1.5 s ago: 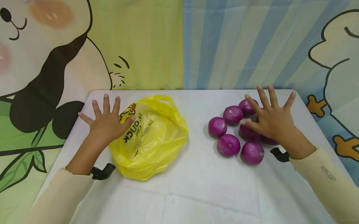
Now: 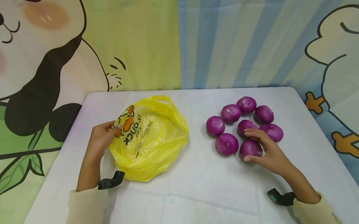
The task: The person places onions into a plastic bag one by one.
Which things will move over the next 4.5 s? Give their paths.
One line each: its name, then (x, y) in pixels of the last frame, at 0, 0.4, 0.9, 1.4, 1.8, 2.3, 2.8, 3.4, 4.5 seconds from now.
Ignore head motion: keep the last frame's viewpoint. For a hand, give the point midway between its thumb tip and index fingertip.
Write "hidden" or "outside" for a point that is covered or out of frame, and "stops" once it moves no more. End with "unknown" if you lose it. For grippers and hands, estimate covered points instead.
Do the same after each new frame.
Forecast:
yellow plastic bag: (149, 139) (151, 138) (152, 138) (152, 139) (153, 139) (156, 139) (158, 140) stops
purple onion: (251, 151) (249, 154) (252, 154) (256, 148) (248, 141) (230, 135) (212, 126) (196, 116) (158, 110)
left hand: (115, 122) (117, 122) (117, 123) (117, 123) (118, 123) (121, 124) (125, 124) (125, 124) (128, 124)
right hand: (245, 147) (239, 153) (241, 154) (247, 146) (239, 139) (222, 134) (203, 123) (186, 113) (148, 106)

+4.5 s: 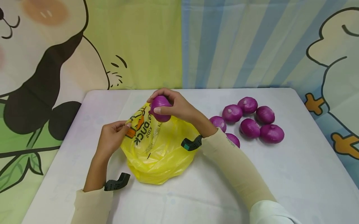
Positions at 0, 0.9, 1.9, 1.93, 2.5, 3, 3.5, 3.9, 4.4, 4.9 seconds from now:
purple onion: (161, 109) (153, 128) (154, 130) (154, 131) (147, 137) stops
right hand: (151, 105) (143, 126) (143, 125) (143, 125) (143, 126) (147, 129) (155, 130) (169, 132) (186, 135) (206, 138)

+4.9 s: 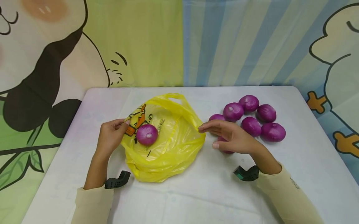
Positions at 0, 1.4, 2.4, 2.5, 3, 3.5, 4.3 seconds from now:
right hand: (206, 137) (237, 136) (229, 139) (228, 139) (226, 143) (229, 142) (221, 138)

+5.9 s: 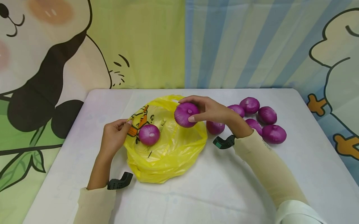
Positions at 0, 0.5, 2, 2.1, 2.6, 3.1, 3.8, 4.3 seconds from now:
purple onion: (186, 115) (175, 117) (157, 117) (157, 117) (160, 116) (161, 118) stops
right hand: (183, 112) (169, 115) (150, 113) (151, 112) (155, 113) (155, 114) (156, 116) (158, 114)

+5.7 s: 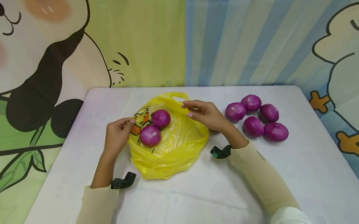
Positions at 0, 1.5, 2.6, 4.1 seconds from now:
purple onion: (216, 123) (216, 123) (216, 123) (207, 110)
right hand: (185, 110) (215, 113) (210, 121) (201, 108)

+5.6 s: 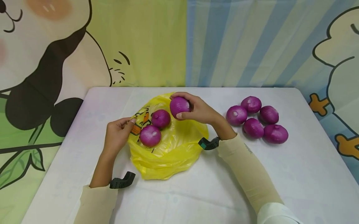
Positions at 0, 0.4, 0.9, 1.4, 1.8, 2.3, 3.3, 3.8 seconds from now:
purple onion: (180, 108) (173, 105) (161, 109) (165, 108) (170, 108) (175, 110) (176, 116) (175, 117)
right hand: (172, 107) (165, 104) (153, 107) (158, 106) (163, 105) (168, 108) (169, 110) (170, 107)

